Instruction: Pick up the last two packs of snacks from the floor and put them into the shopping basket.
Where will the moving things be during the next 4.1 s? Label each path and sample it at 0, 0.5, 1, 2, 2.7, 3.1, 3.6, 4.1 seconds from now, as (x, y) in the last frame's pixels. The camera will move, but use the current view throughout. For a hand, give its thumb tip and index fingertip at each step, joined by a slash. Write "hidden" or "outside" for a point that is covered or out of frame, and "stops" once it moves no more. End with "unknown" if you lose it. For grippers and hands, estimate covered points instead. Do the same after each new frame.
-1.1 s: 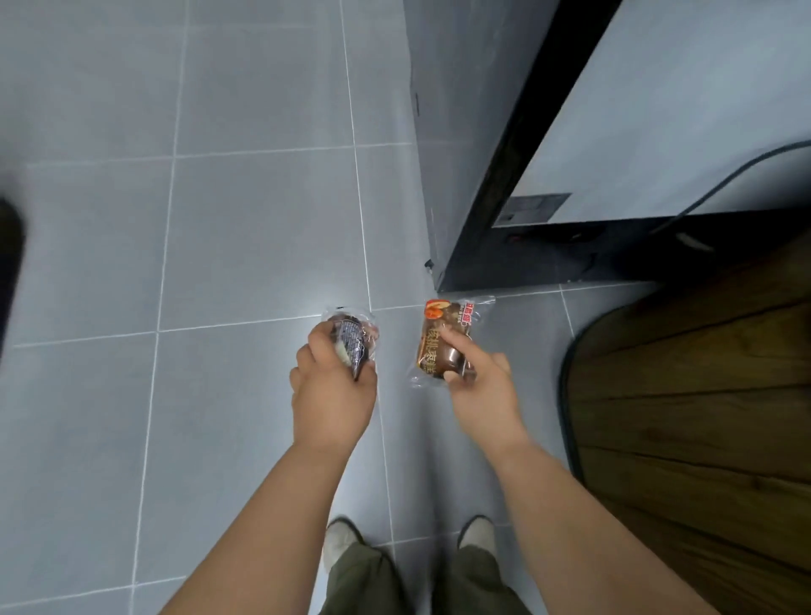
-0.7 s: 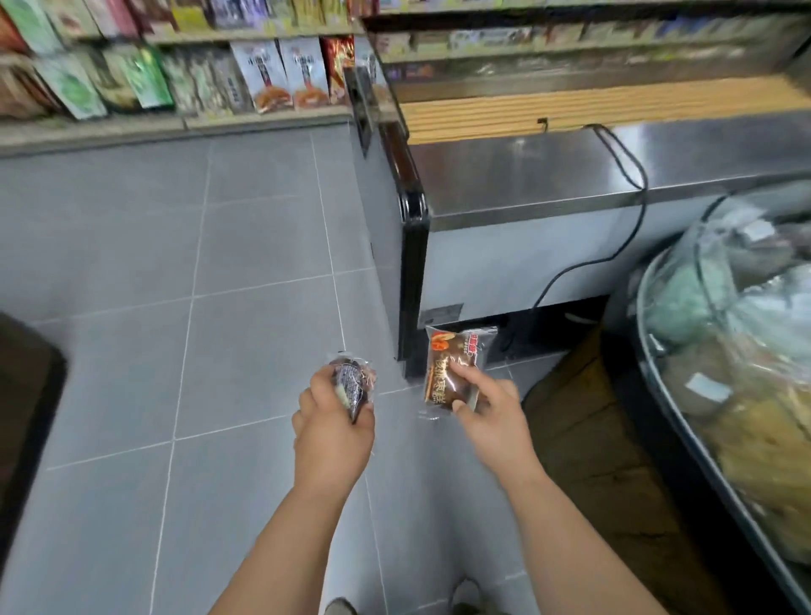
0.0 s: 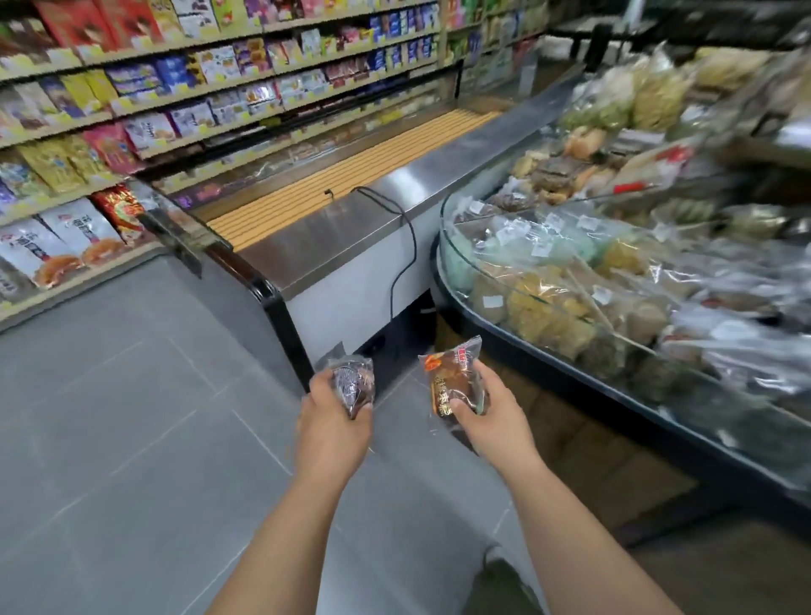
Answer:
dark purple snack in clear wrapper: (351, 383) (679, 491) hidden hidden hidden hidden hidden outside
brown snack pack with red label: (455, 380) outside hidden hidden hidden hidden hidden hidden
left hand: (367, 404)/(335, 368) (689, 529)/(650, 454) unknown
right hand: (452, 399)/(468, 354) outside unknown

